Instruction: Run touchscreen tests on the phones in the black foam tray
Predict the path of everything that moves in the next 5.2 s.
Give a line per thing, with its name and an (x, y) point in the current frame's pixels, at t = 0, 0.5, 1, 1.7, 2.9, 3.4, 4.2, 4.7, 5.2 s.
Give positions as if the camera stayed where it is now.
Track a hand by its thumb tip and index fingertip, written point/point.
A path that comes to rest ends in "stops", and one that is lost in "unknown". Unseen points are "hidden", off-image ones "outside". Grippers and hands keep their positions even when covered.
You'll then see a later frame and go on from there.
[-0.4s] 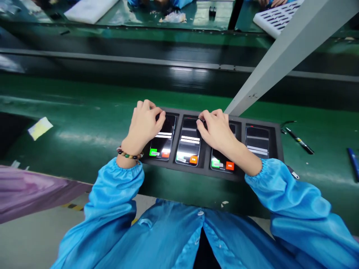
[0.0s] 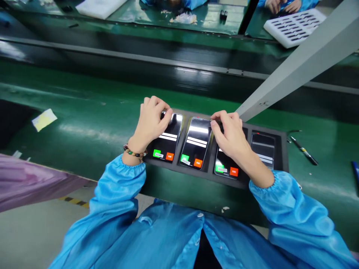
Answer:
left hand: (170, 110)/(168, 114) (168, 111)/(168, 114) (156, 133)/(155, 121) (159, 149)/(151, 130) (157, 136)/(153, 123) (158, 139)/(155, 124) (161, 141)/(155, 124) (183, 137)/(175, 115) (183, 129)/(177, 108)
right hand: (212, 122)/(210, 121) (214, 123)/(211, 118) (264, 186)/(253, 175) (213, 173)/(202, 161) (241, 170)/(232, 159) (207, 166)/(197, 157) (261, 162)/(256, 148) (240, 154)/(239, 141) (236, 149)/(238, 139)

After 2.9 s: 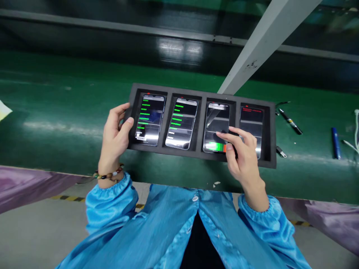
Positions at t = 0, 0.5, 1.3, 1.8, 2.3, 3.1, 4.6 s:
left hand: (135, 118)/(129, 104) (137, 121)/(131, 106) (140, 124)/(132, 106) (165, 118)/(153, 92) (165, 110)/(155, 84) (159, 109)/(158, 93) (183, 111)/(175, 87)
right hand: (229, 145)/(219, 135) (193, 145)/(182, 137) (247, 135)/(243, 121) (227, 129)/(226, 116) (223, 125)/(225, 114) (223, 126)/(227, 119) (275, 139)/(272, 127)

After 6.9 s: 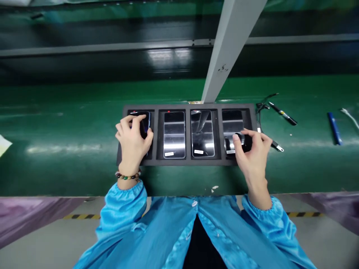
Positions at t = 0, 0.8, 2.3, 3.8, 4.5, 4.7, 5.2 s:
left hand: (150, 129)/(146, 116) (179, 129)/(179, 110) (137, 133)/(130, 119) (159, 143)/(163, 142) (166, 139)/(165, 121) (167, 138)/(164, 121) (169, 146)/(166, 128)
right hand: (235, 137)/(242, 133) (196, 144)/(204, 135) (231, 132)/(231, 118) (254, 142)/(243, 135) (252, 138)/(245, 129) stops

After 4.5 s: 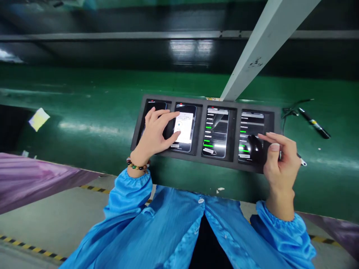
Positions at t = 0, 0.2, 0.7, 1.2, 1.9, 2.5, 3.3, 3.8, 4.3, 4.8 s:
left hand: (179, 132)/(180, 114) (180, 131)/(179, 114) (181, 140)/(180, 121) (179, 136)/(179, 119) (174, 138)/(179, 131) (174, 141)/(180, 134) (181, 145)/(184, 129) (184, 147)/(185, 126) (180, 136)/(181, 123) (176, 139)/(181, 135)

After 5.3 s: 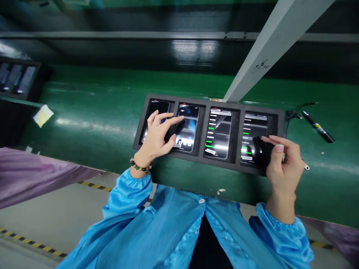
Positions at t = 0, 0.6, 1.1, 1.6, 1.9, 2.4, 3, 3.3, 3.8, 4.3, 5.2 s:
left hand: (178, 134)/(183, 118) (172, 133)/(179, 126) (174, 134)/(181, 127) (173, 134)/(182, 125) (170, 129)/(178, 125) (173, 134)/(181, 131) (174, 136)/(179, 135) (177, 136)/(183, 124) (175, 134)/(181, 127) (175, 135)/(179, 132) (170, 131)/(177, 127)
right hand: (276, 147)/(269, 138) (277, 147)/(269, 138) (276, 146)/(268, 138) (276, 147)/(270, 138) (276, 147)/(270, 138) (277, 147)/(271, 137) (278, 149)/(258, 146) (234, 151)/(229, 137) (273, 143)/(262, 133) (251, 147)/(241, 139) (231, 150)/(222, 142)

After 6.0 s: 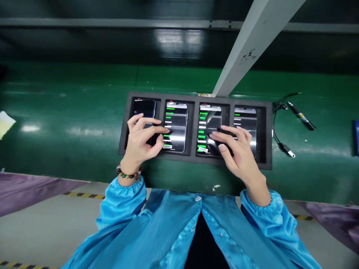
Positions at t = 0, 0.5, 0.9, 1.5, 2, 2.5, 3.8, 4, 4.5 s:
left hand: (162, 136)/(168, 132) (152, 128)/(158, 125) (158, 134)/(167, 131) (161, 141)/(170, 137) (160, 133)/(166, 125) (170, 118)/(174, 106) (173, 162)/(183, 154) (177, 161)/(188, 155) (175, 152)/(188, 140)
right hand: (218, 145)/(210, 133) (217, 141)/(213, 127) (226, 140)/(221, 126) (270, 141)/(260, 128) (267, 143)/(252, 137) (207, 113)/(198, 107) (227, 162)/(214, 154) (231, 162)/(220, 154) (227, 151)/(219, 139)

